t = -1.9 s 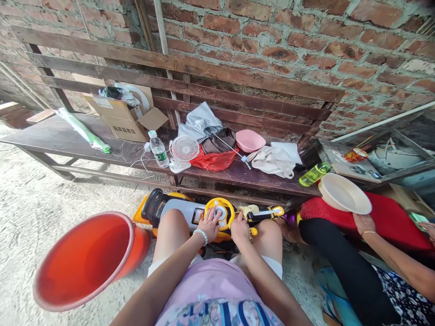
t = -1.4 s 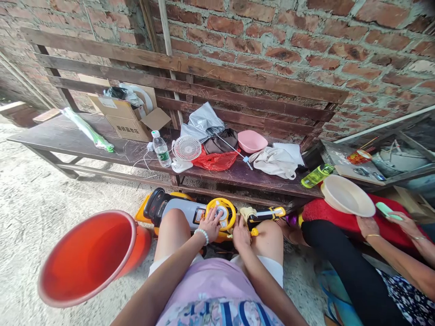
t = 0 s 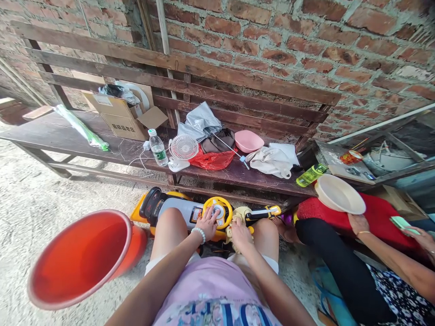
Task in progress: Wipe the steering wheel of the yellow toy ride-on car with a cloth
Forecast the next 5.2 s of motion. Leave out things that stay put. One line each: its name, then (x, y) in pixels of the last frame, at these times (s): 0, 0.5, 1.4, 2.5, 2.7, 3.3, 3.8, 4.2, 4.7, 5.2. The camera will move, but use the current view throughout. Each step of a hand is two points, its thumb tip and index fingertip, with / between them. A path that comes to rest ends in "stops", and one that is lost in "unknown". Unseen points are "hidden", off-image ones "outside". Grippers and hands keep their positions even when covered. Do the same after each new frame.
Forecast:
pale yellow cloth: (239, 219) (246, 223) (262, 223) (257, 224) (237, 216) (221, 232) (225, 226) (217, 229) (223, 230) (220, 225)
left hand: (216, 226)/(218, 211) (216, 226)/(218, 211) (216, 226)/(218, 211) (216, 226)/(218, 211) (215, 226)/(217, 210) (212, 226)/(216, 210) (209, 226)/(216, 211) (210, 221)/(217, 212) (213, 206)/(213, 207) (220, 216)/(220, 213)
right hand: (236, 228)/(232, 226) (244, 217)/(242, 214) (261, 213)/(260, 211) (258, 216)/(259, 204) (242, 205)/(245, 189) (219, 234)/(220, 223) (226, 226)/(224, 206) (220, 242)/(213, 226) (227, 214)/(220, 216) (227, 207)/(217, 211)

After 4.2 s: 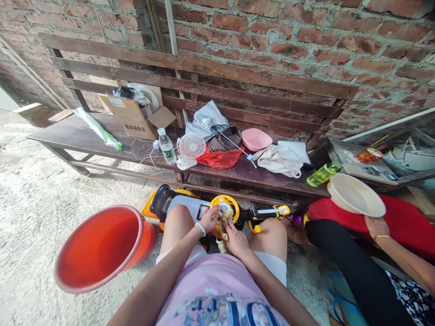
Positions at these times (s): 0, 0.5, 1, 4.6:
pale yellow cloth: (224, 226) (230, 228) (227, 222) (228, 236)
left hand: (217, 218)/(224, 210) (220, 204)/(220, 205) (227, 214)/(227, 210) (216, 215)/(216, 217)
right hand: (227, 240)/(220, 224) (234, 212)/(227, 213) (234, 205)/(224, 209) (225, 225)/(223, 214)

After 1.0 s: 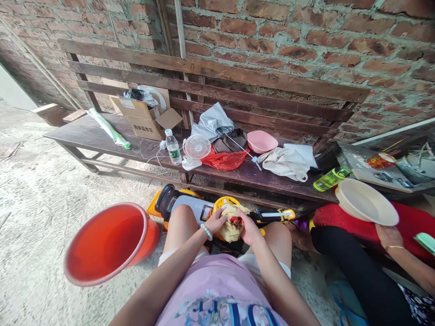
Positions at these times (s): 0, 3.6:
pale yellow cloth: (230, 224) (231, 237)
left hand: (231, 215)/(231, 212) (219, 216)/(219, 218)
right hand: (239, 206)/(228, 210) (228, 226)/(226, 215)

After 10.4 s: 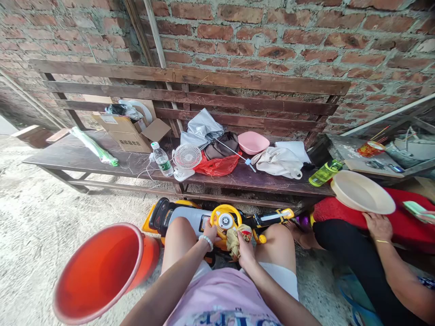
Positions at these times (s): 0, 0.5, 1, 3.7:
pale yellow cloth: (237, 240) (233, 251) (214, 232) (231, 239)
right hand: (239, 230)/(241, 233) (231, 240)/(232, 243) (223, 238)/(215, 229) (234, 245)/(232, 238)

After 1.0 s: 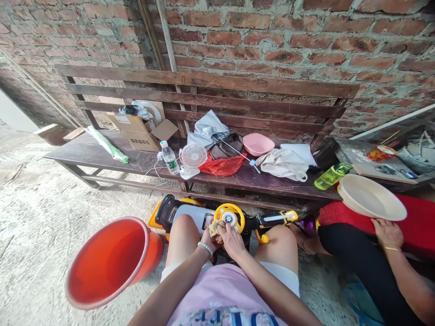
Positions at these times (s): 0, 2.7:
pale yellow cloth: (216, 230) (233, 237)
right hand: (226, 235)/(218, 227) (236, 243)/(234, 237)

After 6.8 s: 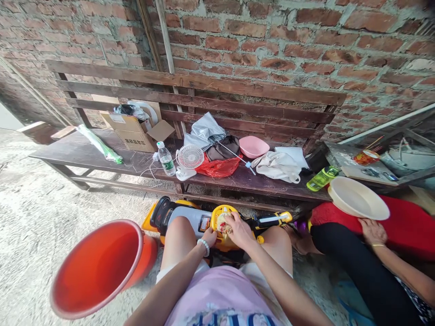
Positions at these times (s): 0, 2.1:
pale yellow cloth: (224, 225) (221, 238)
right hand: (232, 232)/(224, 220) (229, 247)/(222, 238)

